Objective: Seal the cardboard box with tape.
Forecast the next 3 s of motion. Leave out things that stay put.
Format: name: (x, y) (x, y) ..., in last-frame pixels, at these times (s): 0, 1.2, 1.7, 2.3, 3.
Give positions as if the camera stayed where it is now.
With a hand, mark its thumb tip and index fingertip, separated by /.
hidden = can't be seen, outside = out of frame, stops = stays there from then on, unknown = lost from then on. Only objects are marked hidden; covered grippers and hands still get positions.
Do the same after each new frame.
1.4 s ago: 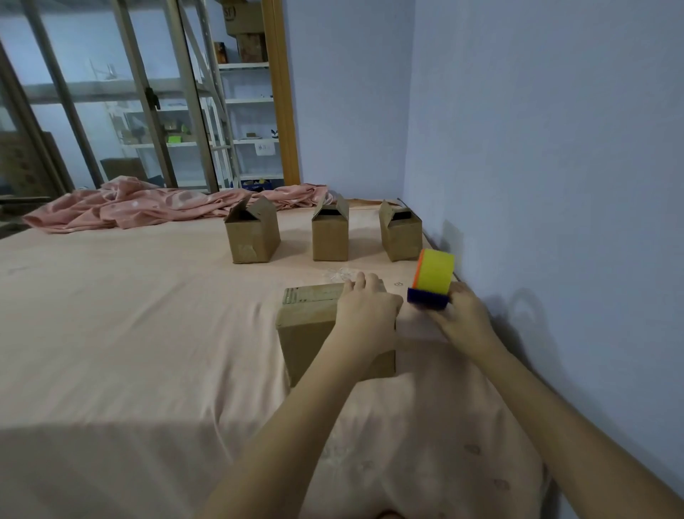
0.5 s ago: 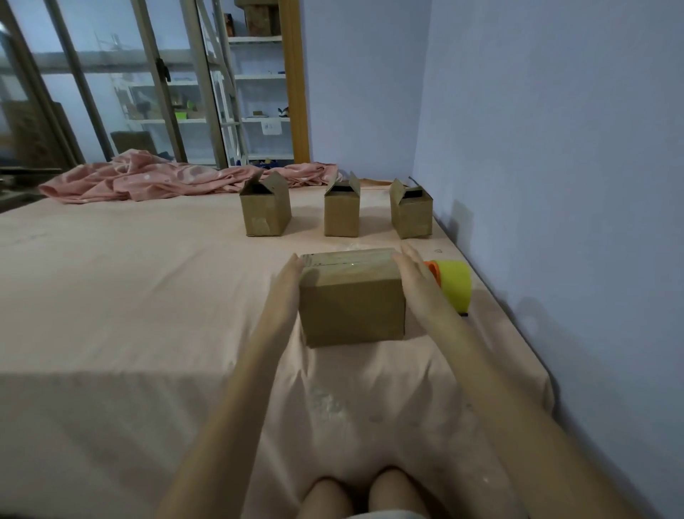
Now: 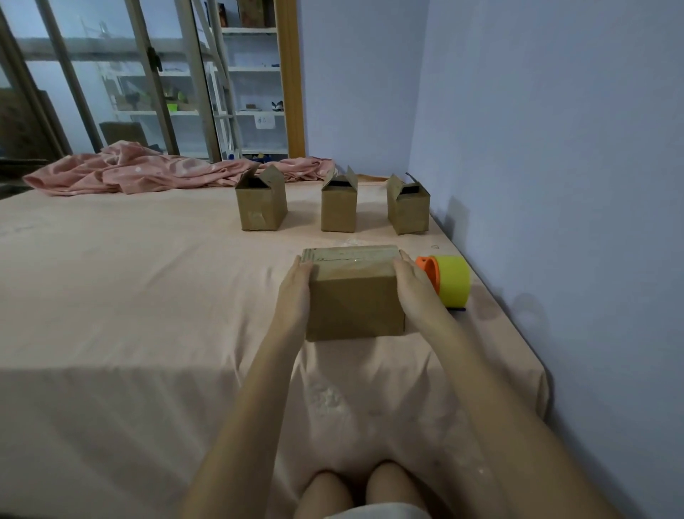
closed cardboard box: (354, 292) (391, 288) (400, 281) (407, 284) (407, 284)
blue and orange tape dispenser: (446, 281) (446, 281) (450, 277) (513, 236) (522, 246)
left hand: (308, 259)/(318, 254) (396, 298)/(363, 262) (406, 290)/(371, 259) (506, 300)/(462, 218) (454, 259)/(420, 226)
right hand: (398, 253)/(392, 247) (445, 319)/(477, 269) (443, 304)/(448, 287) (545, 197)/(540, 206) (507, 228)/(507, 219)

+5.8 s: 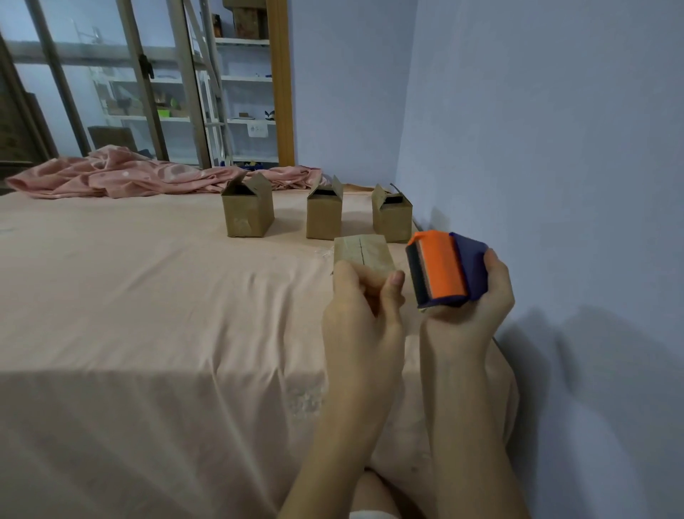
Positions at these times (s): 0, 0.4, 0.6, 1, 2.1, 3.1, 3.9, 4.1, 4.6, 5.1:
closed cardboard box: (363, 262) (363, 262) (363, 262) (363, 262) (363, 262) (363, 262) (350, 285) (356, 287) (331, 290) (332, 292)
blue and orange tape dispenser: hidden hidden hidden (441, 250) (425, 220) (416, 226) (416, 228) (416, 231) (391, 240) (400, 239)
left hand: (394, 271)/(385, 290) (379, 239)/(372, 253) (381, 261)/(368, 283) (335, 253)/(329, 274) (308, 251)/(310, 276) (328, 286)/(337, 317) (367, 298)/(336, 257) (360, 303)/(354, 273) (319, 311)/(322, 287) (314, 327)/(316, 290)

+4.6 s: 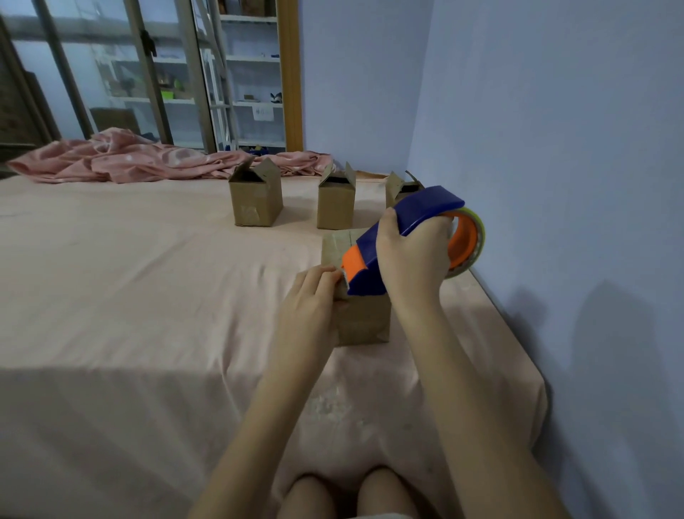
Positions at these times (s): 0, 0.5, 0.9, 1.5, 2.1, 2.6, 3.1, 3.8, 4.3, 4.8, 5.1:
closed cardboard box: (357, 295) (360, 294) (362, 286) (362, 279) (359, 275) (359, 276) (364, 275) (357, 270) stops
blue and orange tape dispenser: (417, 235) (425, 235) (502, 215) (484, 244) (468, 250) (467, 252) (469, 238) (477, 252) (448, 242) (454, 312) (456, 312)
left hand: (335, 311)/(338, 284) (329, 326)/(332, 287) (324, 320)/(325, 288) (384, 296)/(366, 259) (400, 306)/(382, 247) (396, 304)/(399, 255) (405, 294)/(408, 255) (396, 285)/(400, 264) (398, 299)/(397, 285) (398, 297)/(392, 290) (408, 304)/(407, 282)
right hand: (388, 208)/(416, 205) (394, 217)/(431, 203) (486, 192)/(505, 185) (446, 228)/(482, 212) (427, 237)/(466, 219) (433, 236)/(467, 221) (431, 224)/(454, 217) (446, 233)/(463, 245) (424, 270)/(435, 251) (464, 336)/(447, 308) (491, 306)/(484, 281)

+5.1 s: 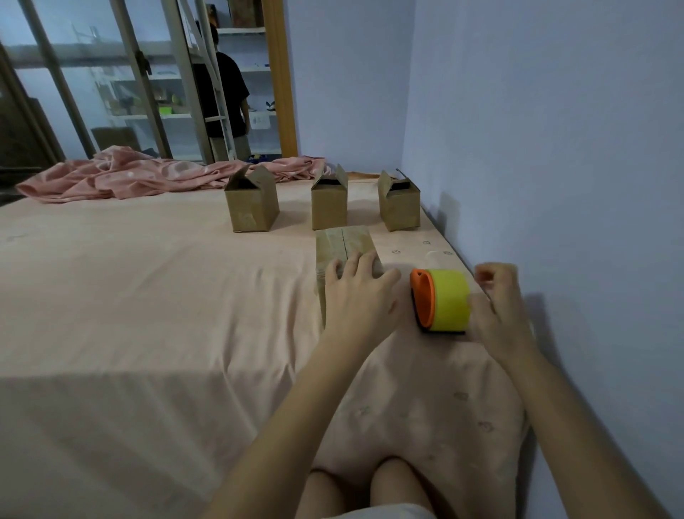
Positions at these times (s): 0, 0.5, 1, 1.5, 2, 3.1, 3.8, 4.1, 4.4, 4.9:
closed cardboard box: (348, 270) (349, 279) (351, 277) (351, 284) (349, 285) (349, 285) (349, 284) (348, 283) (349, 285) (338, 282)
left hand: (395, 295)/(395, 274) (314, 270)/(308, 256) (309, 274)/(322, 255) (320, 292)/(322, 273) (319, 291)/(321, 275) (331, 281)/(319, 279) (331, 284)/(323, 285) (325, 284)/(325, 289) (318, 284)/(324, 283) (324, 318)/(308, 283)
right hand: (475, 292)/(469, 270) (384, 257)/(374, 247) (381, 264)/(371, 256) (378, 290)/(382, 265) (383, 286)/(381, 266) (368, 281)/(379, 262) (370, 277)/(377, 263) (379, 278)/(380, 267) (386, 279)/(383, 264) (388, 229)/(379, 234)

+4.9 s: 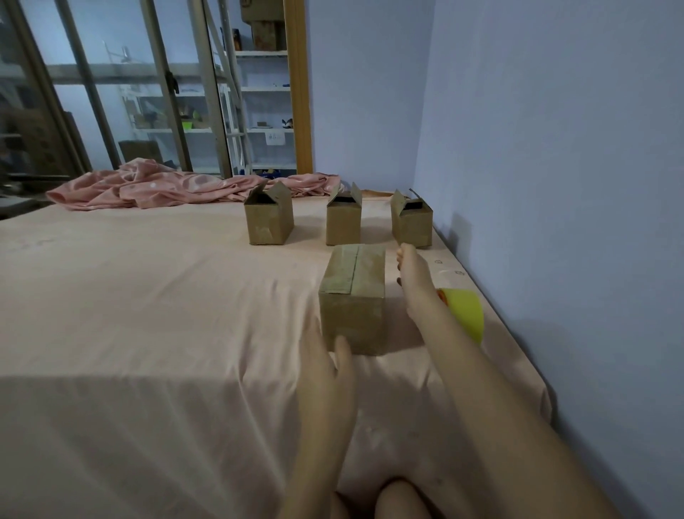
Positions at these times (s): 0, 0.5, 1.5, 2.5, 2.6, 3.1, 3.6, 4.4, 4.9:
closed cardboard box: (354, 297) (344, 289) (379, 300) (359, 296) (361, 296) (371, 295) (389, 296) (380, 290) (380, 290)
blue and orange tape dispenser: (462, 312) (462, 312) (462, 312) (462, 312) (462, 312) (462, 312) (462, 312) (494, 294) (492, 293)
left hand: (341, 332)/(326, 298) (361, 326)/(334, 296) (349, 251)/(355, 238) (362, 297)/(360, 282) (364, 301)/(364, 281) (371, 313)/(376, 283) (392, 315)/(377, 261) (445, 369)/(396, 279) (468, 362)/(431, 275)
right hand: (403, 248)/(394, 252) (396, 258)/(379, 261) (409, 343)/(398, 325) (381, 294)/(376, 279) (385, 297)/(379, 279) (390, 301)/(393, 289) (459, 330)/(490, 299) (504, 280)/(520, 272) (440, 303)/(470, 267)

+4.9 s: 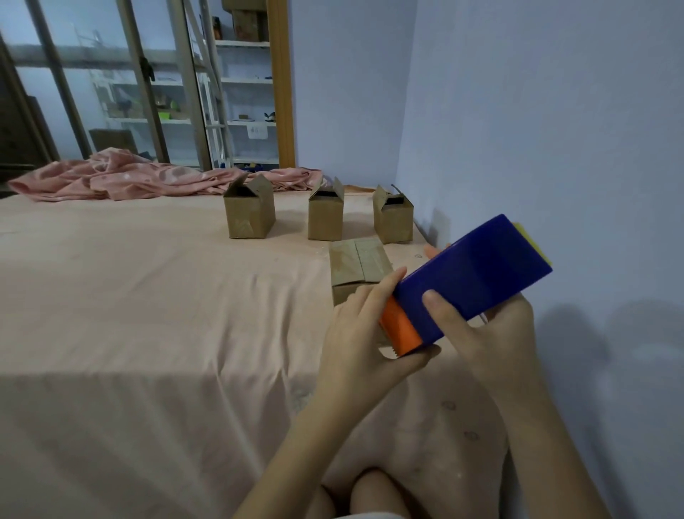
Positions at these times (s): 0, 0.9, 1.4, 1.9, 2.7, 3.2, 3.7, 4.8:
blue and orange tape dispenser: (466, 282) hidden hidden (435, 268) (493, 224) (485, 223) (478, 228) (469, 263)
left hand: (443, 349)/(408, 266) (378, 291)/(396, 299) (365, 290)/(378, 301) (346, 277)/(358, 291) (300, 264)/(306, 286) (310, 260)/(313, 282) (312, 261)/(315, 283) (328, 283)/(334, 301)

